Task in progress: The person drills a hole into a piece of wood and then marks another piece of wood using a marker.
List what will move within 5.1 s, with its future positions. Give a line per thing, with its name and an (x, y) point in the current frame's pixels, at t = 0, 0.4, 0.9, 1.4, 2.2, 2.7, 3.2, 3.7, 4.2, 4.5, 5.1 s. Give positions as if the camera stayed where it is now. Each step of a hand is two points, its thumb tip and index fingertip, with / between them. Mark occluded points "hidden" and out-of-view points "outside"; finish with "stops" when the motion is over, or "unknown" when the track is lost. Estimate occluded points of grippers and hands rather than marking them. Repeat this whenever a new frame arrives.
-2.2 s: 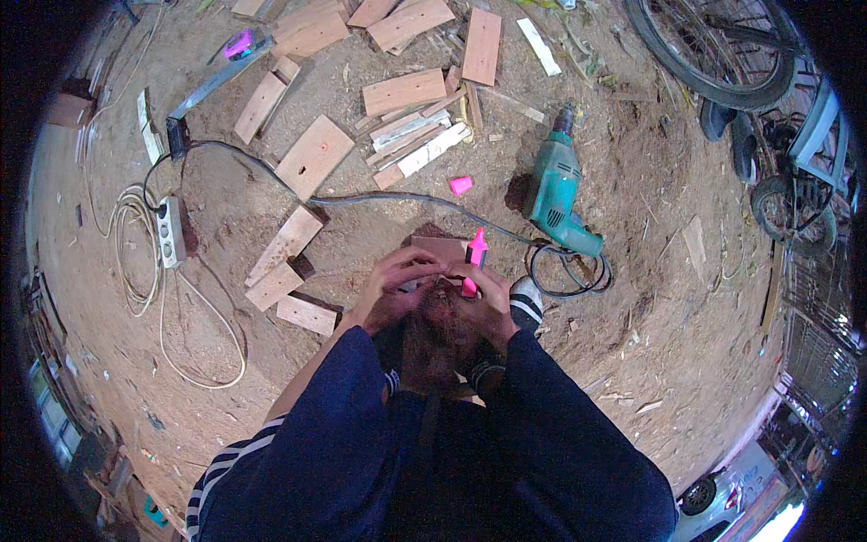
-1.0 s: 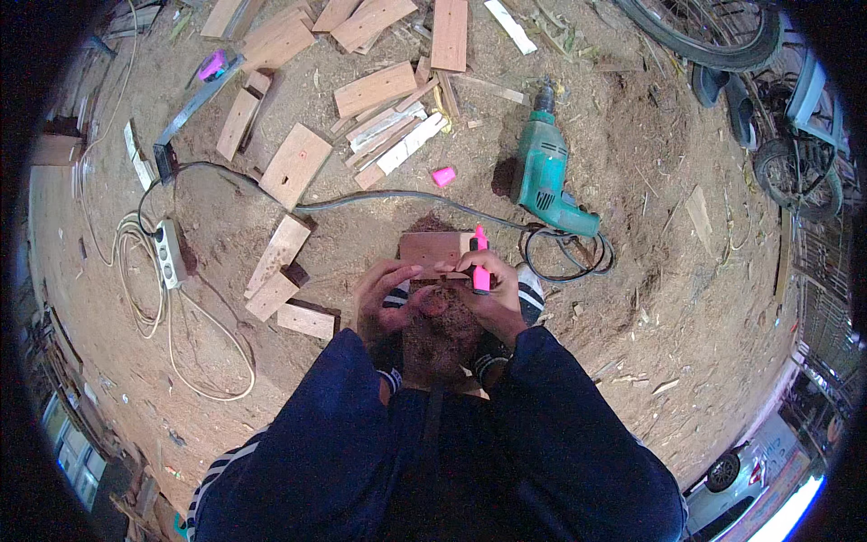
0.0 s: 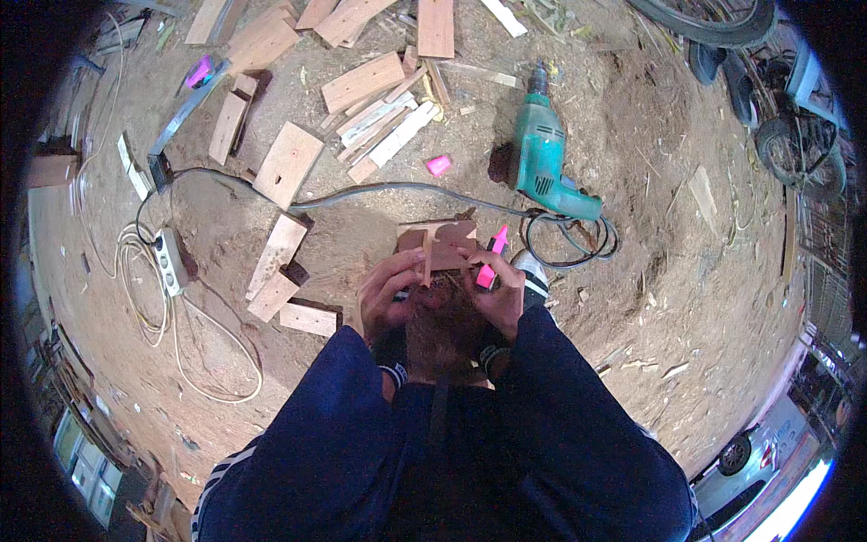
pink highlighter marker: (493, 259) (508, 253) (508, 261) (511, 257) (511, 256) (510, 256) (509, 253) (485, 235) (445, 216) (473, 201) (484, 204)
thin wooden stick: (428, 260) (432, 255) (421, 274) stops
left hand: (421, 287)/(417, 273) (419, 261)/(426, 246) (414, 281)/(423, 271) (410, 277)/(417, 265) (412, 274)/(420, 263) (414, 276)/(422, 262) (412, 276)/(415, 264) (410, 282)/(426, 265) stops
right hand: (464, 271)/(468, 260) (480, 262)/(487, 247) (481, 269)/(488, 256) (486, 266)/(493, 253) (485, 264)/(491, 252) (485, 262)/(491, 251) (484, 262)/(491, 244) (472, 248)/(473, 227) (436, 224)/(443, 219) (468, 202)/(465, 200) (480, 198)/(480, 190)

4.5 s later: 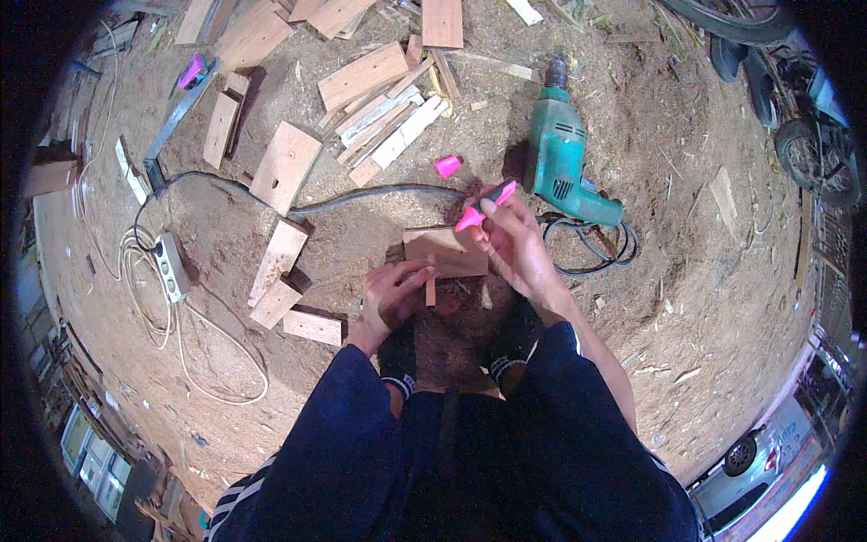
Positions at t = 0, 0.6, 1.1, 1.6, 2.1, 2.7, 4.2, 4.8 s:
pink highlighter marker: (485, 206) (498, 211) (465, 226) (449, 234) stops
right hand: (480, 207)/(477, 204) (493, 204)/(493, 195) (451, 226)/(454, 213) (434, 246)/(447, 233) (430, 247)/(441, 233) stops

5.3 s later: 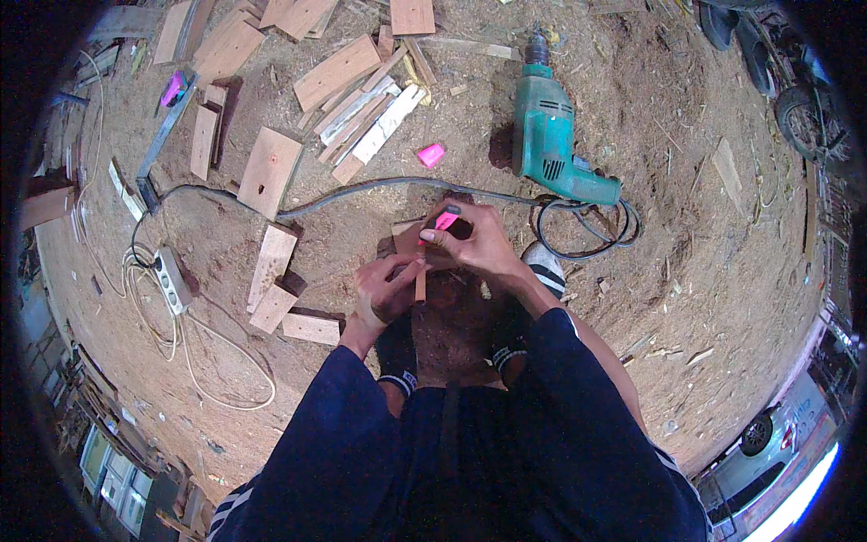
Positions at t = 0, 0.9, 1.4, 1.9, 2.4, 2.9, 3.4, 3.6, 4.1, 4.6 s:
pink highlighter marker: (442, 225) (441, 226) (464, 262) (450, 258) (449, 257) (452, 259) (452, 262) (449, 258) (446, 271) (429, 273)
thin wooden stick: (421, 276) (421, 277) (420, 276) (419, 277) (418, 277) (417, 276) (417, 277) (417, 275) (413, 274) (399, 275)
left hand: (420, 275)/(426, 259) (419, 275)/(426, 263) (417, 278)/(426, 260) (418, 273)/(424, 262) (415, 278)/(424, 260) (414, 278)/(422, 261) (415, 279)/(422, 257) (419, 272)/(425, 260) (410, 272)/(418, 256) (408, 274)/(409, 255)
right hand: (426, 236)/(434, 224) (426, 241)/(431, 227) (459, 266)/(460, 244) (446, 265)/(445, 242) (443, 265)/(442, 242) (443, 265)/(447, 245) (439, 268)/(446, 248) (440, 265)/(446, 246) (446, 288)/(441, 264) (422, 293)/(425, 265)

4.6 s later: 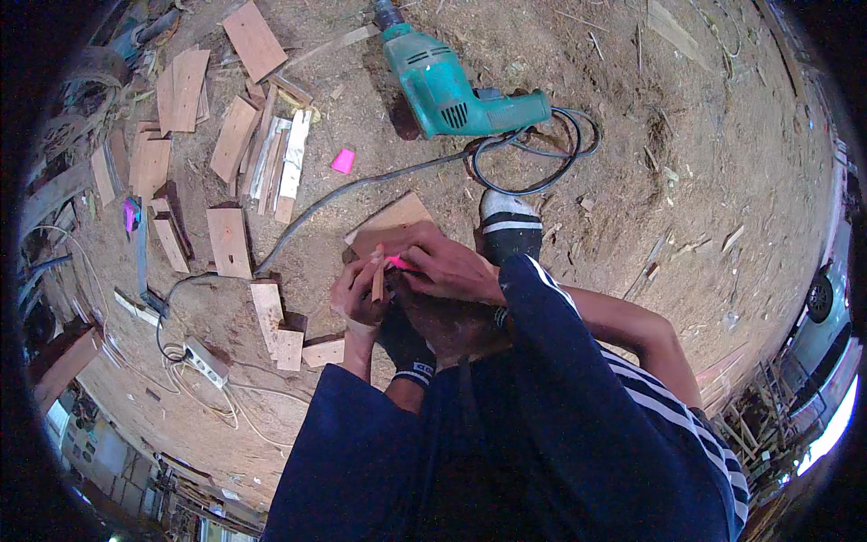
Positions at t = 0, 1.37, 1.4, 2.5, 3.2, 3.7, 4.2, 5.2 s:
pink highlighter marker: (404, 263) (405, 257) (405, 257) (482, 197) (474, 205) (432, 231) (416, 245) (411, 246)
thin wooden stick: (378, 276) (379, 273) (379, 273) (349, 263) (385, 243) (381, 248) stops
left hand: (388, 271)/(377, 256) (385, 266)/(378, 254) (385, 266)/(378, 254) (359, 267)/(352, 266) (387, 265)/(369, 239) (392, 266)/(379, 230) stops
right hand: (406, 283)/(396, 257) (405, 276)/(401, 249) (405, 275)/(401, 249) (469, 204)/(479, 186) (468, 204)/(469, 190) (426, 231)/(423, 216) (407, 251)/(405, 229) (403, 254)/(405, 233)

